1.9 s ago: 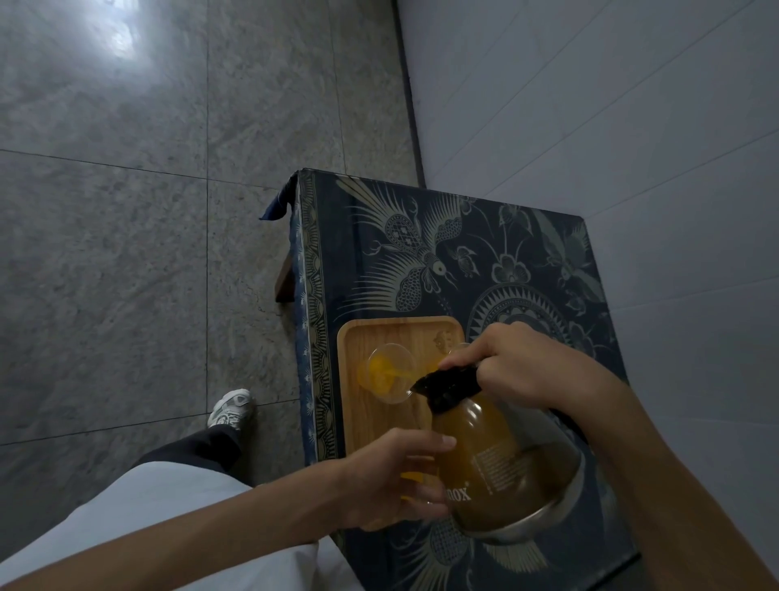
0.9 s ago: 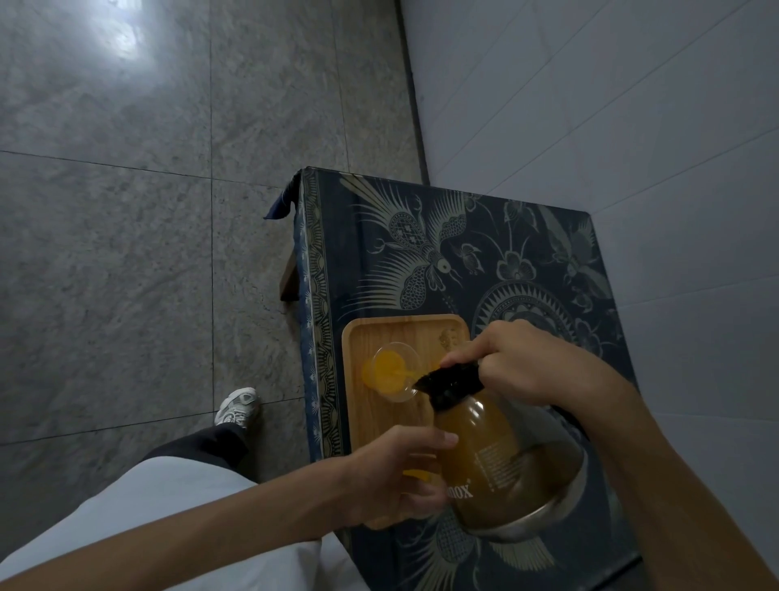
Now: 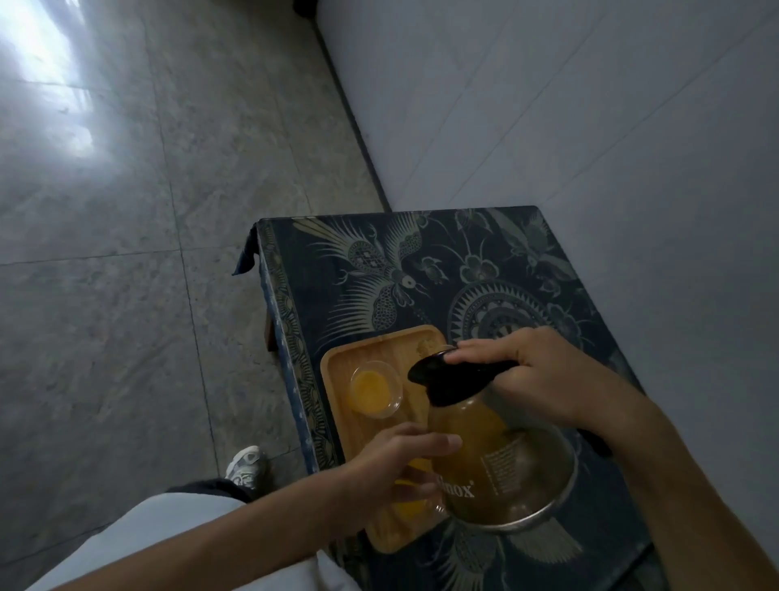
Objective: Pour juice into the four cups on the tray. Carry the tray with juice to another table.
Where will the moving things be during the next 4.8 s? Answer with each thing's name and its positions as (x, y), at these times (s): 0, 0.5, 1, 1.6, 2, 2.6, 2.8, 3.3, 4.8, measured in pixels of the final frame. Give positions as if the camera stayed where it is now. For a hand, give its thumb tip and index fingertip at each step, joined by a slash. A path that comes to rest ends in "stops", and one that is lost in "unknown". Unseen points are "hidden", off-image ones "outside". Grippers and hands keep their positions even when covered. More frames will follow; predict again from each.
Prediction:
juice pot with black lid and handle: (493, 445) (542, 476) (610, 590) outside outside outside outside outside outside
left hand: (457, 437)/(449, 431) (514, 466)/(492, 420) outside/(568, 501) outside outside outside outside outside/(564, 588) (428, 330)/(439, 286)
right hand: (494, 380)/(439, 354) (598, 463)/(567, 398) outside/(691, 565) outside outside outside outside outside (531, 523)/(554, 523)

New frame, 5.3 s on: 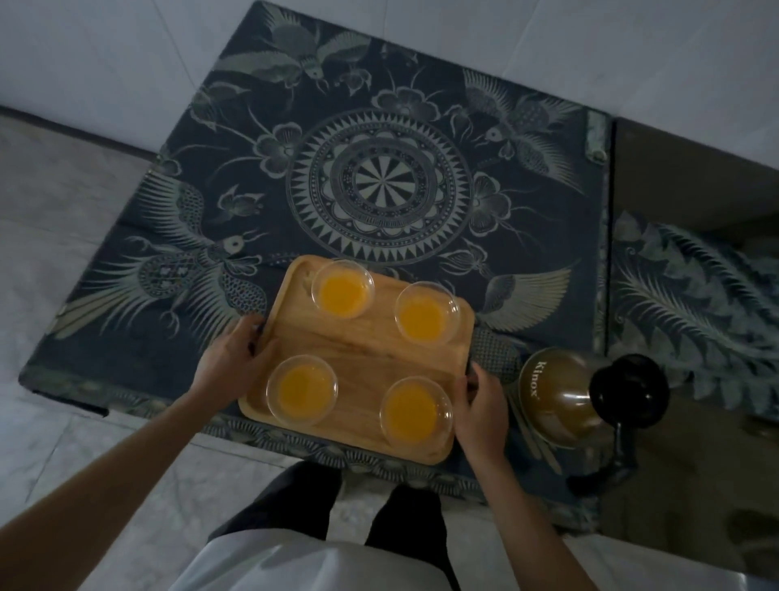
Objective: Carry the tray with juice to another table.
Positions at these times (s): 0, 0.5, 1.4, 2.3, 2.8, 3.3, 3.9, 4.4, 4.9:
wooden tray: (359, 357) (361, 354) (362, 354) (359, 359) (330, 358) (269, 426) outside outside outside
clear plastic cup of juice: (303, 390) (303, 389) (305, 390) (297, 400) (256, 423) (202, 553) outside outside outside
clear plastic cup of juice: (343, 291) (343, 290) (342, 288) (336, 288) (284, 281) (161, 369) outside outside hidden
clear plastic cup of juice: (426, 314) (425, 314) (426, 311) (428, 309) (397, 288) (293, 320) (25, 547) outside hidden
clear plastic cup of juice: (415, 412) (416, 411) (419, 410) (423, 421) (409, 420) (364, 467) outside outside outside
left hand: (276, 342)/(262, 326) (270, 339)/(276, 326) (265, 349)/(268, 317) (254, 358)/(258, 327) (212, 383)/(204, 345) (111, 562)/(102, 469) outside outside outside
right hand: (460, 371)/(465, 365) (451, 370)/(450, 356) (455, 372)/(461, 355) (460, 370)/(464, 358) (448, 351)/(459, 333) (389, 341)/(396, 320) (218, 439)/(216, 403) outside outside

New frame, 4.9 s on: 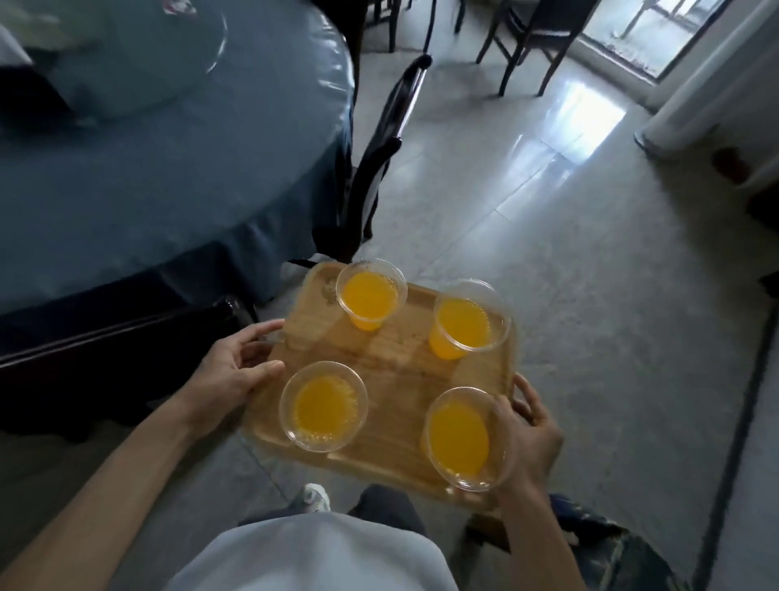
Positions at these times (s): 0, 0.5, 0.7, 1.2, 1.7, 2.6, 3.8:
wooden tray: (389, 380) (371, 277) (367, 241) (311, 193) (244, 158) (213, 148) (216, 156)
clear plastic cup of juice: (324, 406) (324, 318) (327, 282) (287, 234) (231, 196) (213, 179) (216, 187)
clear plastic cup of juice: (370, 294) (327, 214) (317, 185) (250, 148) (181, 131) (166, 135) (169, 141)
clear plastic cup of juice: (466, 320) (414, 208) (397, 172) (322, 123) (242, 99) (217, 104) (220, 113)
clear plastic cup of juice: (466, 437) (447, 296) (439, 250) (378, 185) (302, 145) (269, 132) (271, 145)
left hand: (283, 367)/(289, 324) (276, 300)/(269, 263) (280, 273)/(266, 237) (237, 236)/(213, 212) (189, 202)/(163, 189) (173, 187)/(147, 179) (174, 191)/(145, 185)
right hand: (493, 391)/(517, 374) (457, 256)/(467, 235) (446, 214)/(450, 194) (373, 155)/(376, 145) (293, 117)/(297, 112) (259, 112)/(260, 113) (265, 120)/(265, 122)

